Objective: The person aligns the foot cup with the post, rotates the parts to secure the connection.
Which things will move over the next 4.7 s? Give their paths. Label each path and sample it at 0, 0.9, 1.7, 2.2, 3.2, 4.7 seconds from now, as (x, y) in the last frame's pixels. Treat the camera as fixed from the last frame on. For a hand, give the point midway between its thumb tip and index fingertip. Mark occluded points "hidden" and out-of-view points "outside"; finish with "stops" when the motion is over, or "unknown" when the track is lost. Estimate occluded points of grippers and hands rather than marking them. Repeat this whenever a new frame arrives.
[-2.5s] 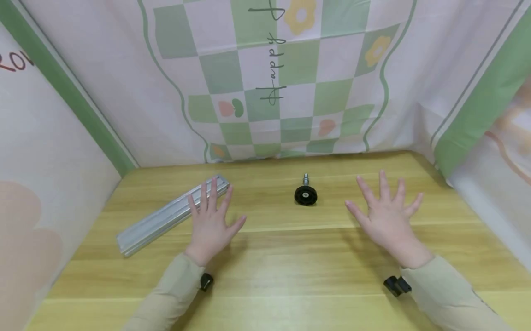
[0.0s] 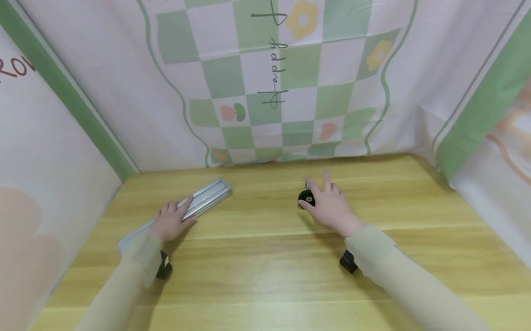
silver aluminum post: (175, 218) (174, 218) (174, 218) (175, 218) (182, 220) (256, 207)
black foot cup with threaded stem: (307, 197) (304, 198) (310, 199) (324, 210) (345, 219) (354, 217)
left hand: (205, 206) (205, 206) (205, 206) (207, 207) (229, 200) (277, 203)
right hand: (314, 188) (306, 206) (315, 203) (329, 213) (343, 217) (355, 210)

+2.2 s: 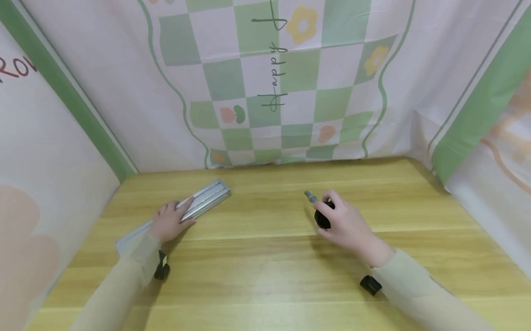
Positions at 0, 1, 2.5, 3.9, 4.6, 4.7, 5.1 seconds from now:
silver aluminum post: (174, 218) (181, 220) (254, 206) (252, 220) stops
black foot cup with threaded stem: (322, 211) (342, 220) (352, 218) (352, 192) stops
left hand: (206, 207) (228, 201) (276, 204) (284, 216) (285, 220) stops
right hand: (327, 215) (341, 218) (352, 211) (367, 180) (360, 179) stops

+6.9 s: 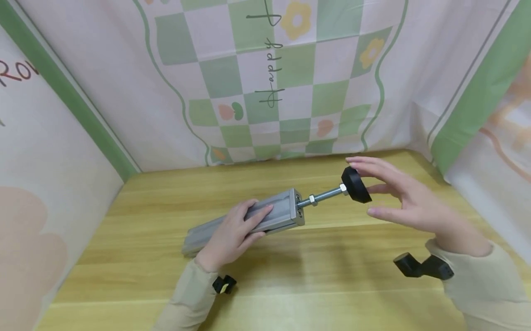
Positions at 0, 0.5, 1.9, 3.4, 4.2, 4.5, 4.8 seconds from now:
right hand: (367, 186) (367, 186) (374, 198) (372, 182) (375, 194) (374, 192) (372, 187)

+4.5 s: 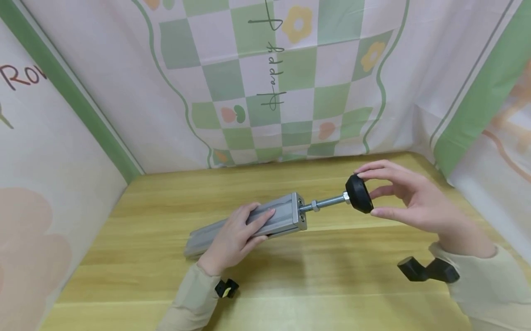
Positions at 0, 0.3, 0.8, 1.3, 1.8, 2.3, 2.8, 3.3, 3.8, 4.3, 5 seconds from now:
right hand: (374, 195) (373, 189) (371, 185) (371, 186) (371, 198) (372, 196) (370, 191) (367, 188) (367, 184) (369, 186) (372, 202)

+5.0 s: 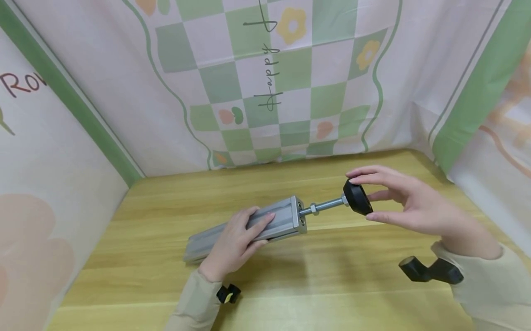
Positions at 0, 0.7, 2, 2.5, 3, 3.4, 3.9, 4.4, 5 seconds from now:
right hand: (368, 200) (366, 194) (375, 199) (369, 193) (369, 189) (373, 187) (374, 204) (373, 202) (369, 197)

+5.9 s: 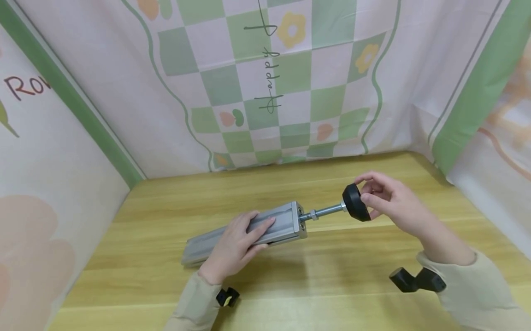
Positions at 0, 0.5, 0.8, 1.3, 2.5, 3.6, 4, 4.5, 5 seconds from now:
right hand: (368, 189) (371, 208) (372, 208) (370, 207) (362, 196) (369, 208) (371, 209) (369, 203) (368, 197)

